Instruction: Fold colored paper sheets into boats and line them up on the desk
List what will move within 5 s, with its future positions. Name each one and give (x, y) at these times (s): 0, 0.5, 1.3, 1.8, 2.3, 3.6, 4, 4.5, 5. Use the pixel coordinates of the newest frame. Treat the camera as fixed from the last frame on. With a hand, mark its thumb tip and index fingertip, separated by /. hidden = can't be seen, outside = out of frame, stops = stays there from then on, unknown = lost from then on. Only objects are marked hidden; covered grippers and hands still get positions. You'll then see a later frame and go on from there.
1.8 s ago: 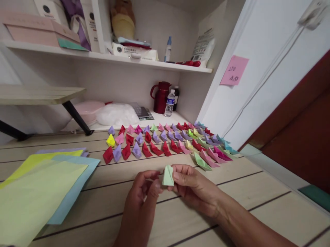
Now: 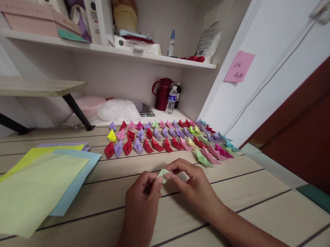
light green paper boat: (164, 175) (169, 163) (165, 174) (164, 173) (164, 175) (166, 177) (166, 175) (165, 174) (165, 170)
left hand: (162, 178)/(162, 185) (157, 172)/(160, 177) (158, 170)/(159, 188) (159, 171)/(157, 186) (162, 174)/(157, 186) (166, 177)/(164, 183) (165, 176)/(163, 178) (165, 175)/(160, 174) (165, 176)/(161, 174)
right hand: (168, 175)/(166, 176) (172, 162)/(173, 166) (173, 170)/(172, 176) (173, 169)/(171, 175) (169, 176)/(166, 165) (177, 177)/(170, 171) (175, 175)/(168, 173) (173, 173)/(166, 170) (175, 172)/(173, 178)

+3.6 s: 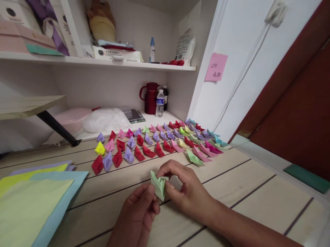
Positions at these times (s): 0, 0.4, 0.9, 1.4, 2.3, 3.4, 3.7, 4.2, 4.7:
light green paper boat: (158, 186) (157, 185) (156, 184) (156, 180) (157, 180) (146, 181) (146, 179) (152, 183) (151, 186)
left hand: (156, 188)/(156, 194) (155, 187)/(154, 188) (155, 186)/(151, 185) (155, 187)/(153, 185) (159, 187)/(154, 184) (148, 190)/(146, 176) (131, 187)/(135, 170) (140, 197)/(146, 174) (145, 195)/(148, 184)
right hand: (169, 184)/(159, 180) (165, 184)/(157, 184) (163, 182)/(155, 181) (165, 181)/(163, 188) (166, 180)/(164, 187) (161, 185)/(164, 189) (162, 178)/(158, 169) (159, 186)/(151, 173) (158, 190)/(151, 180)

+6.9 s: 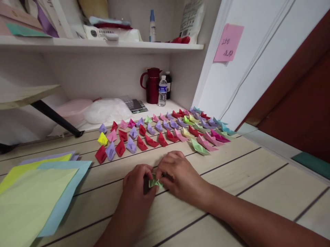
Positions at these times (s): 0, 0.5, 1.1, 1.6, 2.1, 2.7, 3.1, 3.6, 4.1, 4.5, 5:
light green paper boat: (155, 183) (156, 183) (158, 181) (162, 185) (163, 181) (163, 182) (162, 183) (163, 185) (164, 185) (162, 185) (161, 182)
left hand: (152, 187)/(152, 182) (156, 189)/(152, 186) (153, 187)/(154, 185) (156, 192)/(159, 182) (152, 187)/(161, 180) (153, 188)/(162, 180) (153, 188)/(160, 182) (153, 187)/(160, 185) (153, 187)/(160, 184) (154, 189)/(158, 184) (155, 188)/(156, 187)
right hand: (162, 177)/(158, 182) (164, 178)/(160, 181) (167, 177)/(160, 178) (167, 180)/(162, 181) (170, 180)/(161, 176) (172, 177)/(159, 177) (169, 177)/(163, 181) (172, 178)/(165, 178) (169, 179)/(161, 182) (167, 179)/(161, 183) (167, 177)/(163, 180)

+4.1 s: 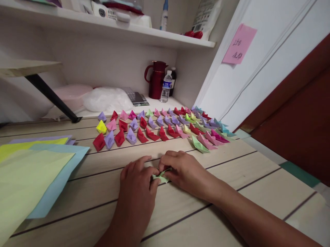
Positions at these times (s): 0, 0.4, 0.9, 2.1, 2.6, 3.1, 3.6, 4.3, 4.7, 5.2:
light green paper boat: (161, 177) (160, 178) (160, 174) (159, 169) (160, 170) (162, 172) (165, 170) (163, 163) (164, 165) (164, 166)
left hand: (150, 178)/(158, 176) (151, 180)/(156, 176) (153, 179)/(155, 178) (153, 173)/(155, 170) (153, 174)/(158, 171) (155, 175)/(158, 172) (157, 169)/(156, 177) (157, 166)/(154, 175) (158, 167)/(152, 176) (159, 168)/(152, 177)
right hand: (168, 172)/(160, 174) (166, 171)/(159, 175) (166, 170)/(162, 171) (166, 170)/(168, 169) (166, 171)/(168, 170) (164, 169)/(165, 171) (164, 162)/(167, 172) (160, 170)/(164, 164) (160, 170)/(169, 164) (158, 172)/(164, 169)

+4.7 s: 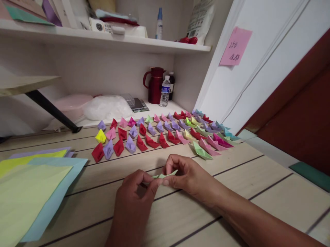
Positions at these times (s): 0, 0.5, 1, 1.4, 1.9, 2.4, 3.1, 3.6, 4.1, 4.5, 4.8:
light green paper boat: (163, 176) (164, 178) (160, 179) (162, 183) (155, 174) (161, 174) (161, 174) (153, 173) (156, 172) stops
left hand: (157, 179)/(152, 189) (158, 179)/(152, 190) (162, 179)/(156, 168) (160, 187)/(161, 195) (160, 176)/(155, 188) (162, 179)/(156, 190) (162, 178)/(157, 187) (155, 174)/(152, 181) (160, 176)/(157, 189) (158, 176)/(155, 192) (155, 176)/(154, 189)
right hand: (159, 183)/(169, 175) (158, 185)/(164, 181) (162, 180)/(167, 180) (163, 183)/(161, 184) (166, 161)/(162, 168) (162, 172)/(166, 166) (158, 176)/(170, 179) (162, 169)/(161, 187) (155, 187)/(160, 203) (156, 181)/(159, 188) (160, 174)/(162, 187)

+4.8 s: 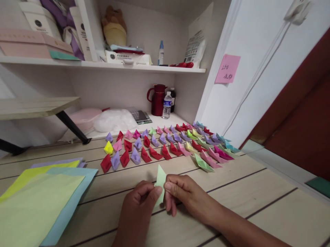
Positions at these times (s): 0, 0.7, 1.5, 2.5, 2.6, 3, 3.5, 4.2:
light green paper boat: (160, 184) (168, 190) (185, 201) (164, 181) (165, 186) (164, 188) (166, 186) (162, 190)
left hand: (160, 186)/(160, 199) (164, 188)/(167, 200) (168, 190)/(169, 189) (161, 185)/(150, 171) (165, 188)/(154, 173) (162, 186)/(158, 187) (160, 185)/(158, 183) (152, 196)/(159, 182)
right hand: (164, 184)/(166, 198) (167, 176)/(171, 187) (169, 191)/(170, 203) (165, 185)/(169, 187) (165, 187)/(168, 190) (165, 189)/(165, 189) (179, 185)/(165, 169) (176, 190)/(167, 188)

